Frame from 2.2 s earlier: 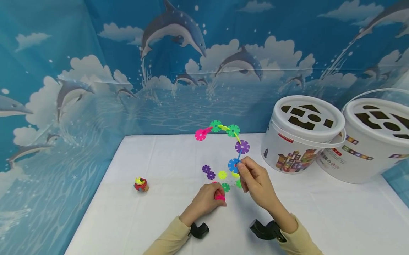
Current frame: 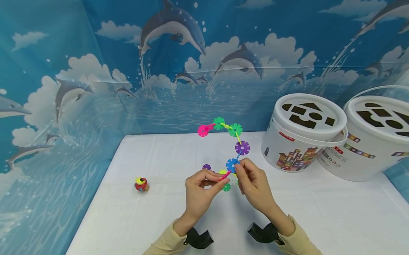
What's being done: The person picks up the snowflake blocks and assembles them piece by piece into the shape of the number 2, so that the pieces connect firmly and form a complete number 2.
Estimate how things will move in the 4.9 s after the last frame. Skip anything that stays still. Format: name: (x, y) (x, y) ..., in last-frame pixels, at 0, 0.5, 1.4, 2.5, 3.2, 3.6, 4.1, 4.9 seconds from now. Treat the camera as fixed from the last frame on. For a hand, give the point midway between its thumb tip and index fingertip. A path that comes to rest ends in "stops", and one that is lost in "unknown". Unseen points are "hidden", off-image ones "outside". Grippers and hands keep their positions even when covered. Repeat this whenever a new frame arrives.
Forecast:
multicolored snowflake block chain: (242, 147) (240, 149) (243, 147) (249, 142) (251, 142) (249, 143) (248, 144) (245, 146)
pink snowflake block: (226, 176) (226, 178) (228, 172) (236, 169) (237, 171) (236, 171) (235, 173) (232, 174)
pink snowflake block: (215, 186) (215, 186) (215, 186) (215, 186) (218, 179) (223, 180) (227, 186) (226, 183)
left hand: (231, 180) (234, 184) (230, 176) (225, 187) (227, 181) (230, 180) stops
right hand: (242, 170) (240, 173) (242, 169) (250, 165) (252, 167) (250, 167) (249, 169) (246, 171)

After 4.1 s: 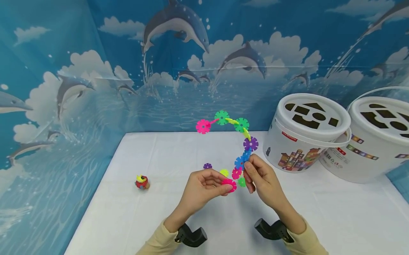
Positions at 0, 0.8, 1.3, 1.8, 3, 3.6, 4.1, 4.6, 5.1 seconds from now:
multicolored snowflake block chain: (251, 144) (248, 146) (249, 149) (251, 150) (249, 148) (233, 138) (236, 134) (245, 129) (250, 127)
pink snowflake block: (237, 173) (234, 173) (233, 175) (233, 175) (232, 174) (227, 169) (230, 165) (236, 158) (241, 155)
pink snowflake block: (229, 186) (229, 183) (227, 184) (227, 183) (227, 183) (223, 177) (226, 173) (232, 167) (235, 163)
left hand: (234, 185) (233, 182) (231, 183) (231, 182) (230, 181) (227, 176) (227, 171) (219, 164) (219, 175)
right hand: (251, 169) (249, 171) (246, 173) (247, 175) (246, 173) (233, 181) (236, 176) (241, 169) (245, 168)

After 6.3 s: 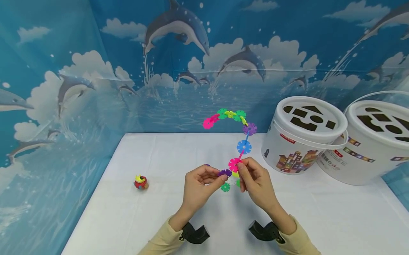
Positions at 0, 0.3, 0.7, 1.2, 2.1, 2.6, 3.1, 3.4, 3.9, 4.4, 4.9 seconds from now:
purple snowflake block: (226, 173) (225, 173) (226, 176) (228, 178) (229, 180) (228, 178) (228, 176) (230, 172) (232, 171) stops
purple snowflake block: (207, 165) (207, 165) (207, 165) (207, 165) (207, 165) (207, 165) (207, 165) (207, 165) (207, 167) (206, 169) (209, 173)
left hand: (230, 177) (229, 178) (232, 181) (235, 184) (236, 185) (235, 183) (233, 182) (224, 168) (214, 164) (214, 169) (216, 170)

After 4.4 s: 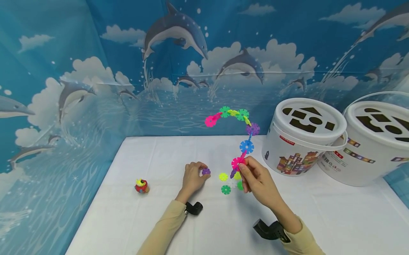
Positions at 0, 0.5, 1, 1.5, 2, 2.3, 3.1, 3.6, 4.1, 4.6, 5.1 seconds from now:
pink snowflake block: (243, 155) (245, 155) (247, 155) (247, 155) (245, 156) (244, 156) (242, 158) (242, 160) stops
purple snowflake block: (206, 171) (209, 176) (223, 181) (226, 184) (229, 186) (228, 185) (229, 187) (227, 187) (226, 188) (227, 186) (225, 184)
left hand: (215, 172) (216, 172) (227, 179) (231, 183) (233, 186) (232, 185) (232, 188) (232, 186) (230, 188) (231, 186) (229, 181)
right hand: (246, 169) (247, 169) (250, 169) (250, 169) (248, 171) (247, 171) (246, 173) (245, 176) (243, 179) (243, 177) (243, 175)

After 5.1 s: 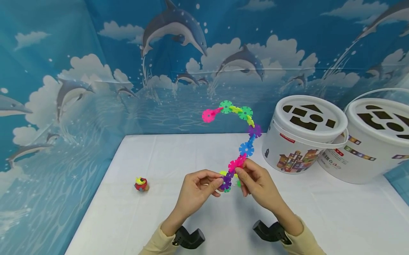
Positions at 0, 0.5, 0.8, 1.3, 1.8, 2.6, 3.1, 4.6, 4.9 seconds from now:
multicolored snowflake block chain: (255, 131) (261, 132) (258, 132) (251, 133) (240, 127) (241, 127) (239, 126) (246, 129) (248, 131)
pink snowflake block: (242, 159) (244, 159) (243, 160) (237, 157) (229, 150) (229, 151) (226, 149) (232, 153) (234, 155)
pink snowflake block: (235, 166) (236, 165) (235, 166) (232, 164) (223, 159) (223, 159) (221, 158) (226, 162) (228, 164)
purple snowflake block: (229, 175) (230, 174) (229, 174) (227, 172) (218, 166) (218, 168) (216, 166) (220, 171) (221, 172)
purple snowflake block: (225, 183) (224, 180) (224, 181) (222, 179) (214, 174) (214, 176) (211, 175) (215, 179) (216, 181)
teal green snowflake block: (228, 190) (228, 190) (228, 190) (228, 190) (228, 190) (226, 189) (226, 196) (229, 177) (225, 179)
left hand: (229, 179) (228, 181) (227, 182) (226, 180) (219, 176) (218, 177) (215, 176) (219, 180) (219, 181)
right hand: (243, 173) (244, 172) (244, 173) (240, 171) (233, 183) (231, 190) (234, 194) (240, 179) (238, 180)

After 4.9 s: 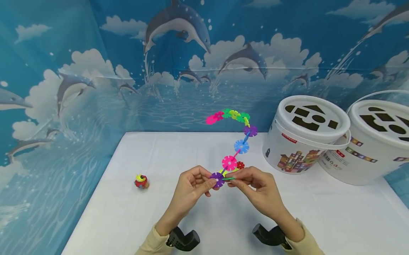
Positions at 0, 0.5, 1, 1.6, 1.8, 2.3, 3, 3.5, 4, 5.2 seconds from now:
multicolored snowflake block chain: (251, 130) (252, 129) (253, 132) (252, 134) (252, 134) (256, 137) (256, 136) (249, 133) (250, 133) (247, 130)
pink snowflake block: (236, 154) (236, 156) (237, 157) (236, 160) (236, 159) (239, 162) (239, 159) (231, 155) stops
pink snowflake block: (229, 163) (229, 164) (229, 166) (229, 167) (229, 168) (232, 170) (231, 167) (223, 162) (223, 162) (221, 160)
purple snowflake block: (223, 171) (222, 173) (223, 174) (222, 175) (222, 176) (226, 179) (224, 174) (216, 169) stops
purple snowflake block: (217, 180) (216, 180) (216, 182) (216, 182) (216, 182) (219, 185) (217, 181) (209, 176) stops
teal green snowflake block: (229, 179) (226, 181) (227, 183) (226, 184) (226, 184) (228, 187) (226, 182) (220, 177) stops
bright green snowflake block: (241, 183) (241, 183) (241, 183) (241, 183) (241, 183) (241, 183) (241, 183) (241, 183) (242, 183) (236, 175)
left hand: (221, 180) (221, 181) (221, 182) (221, 183) (221, 184) (224, 185) (220, 181) (214, 176) (214, 174) (212, 174)
right hand: (239, 180) (239, 183) (239, 186) (238, 185) (238, 185) (239, 185) (237, 184) (244, 176) (248, 181) (240, 173)

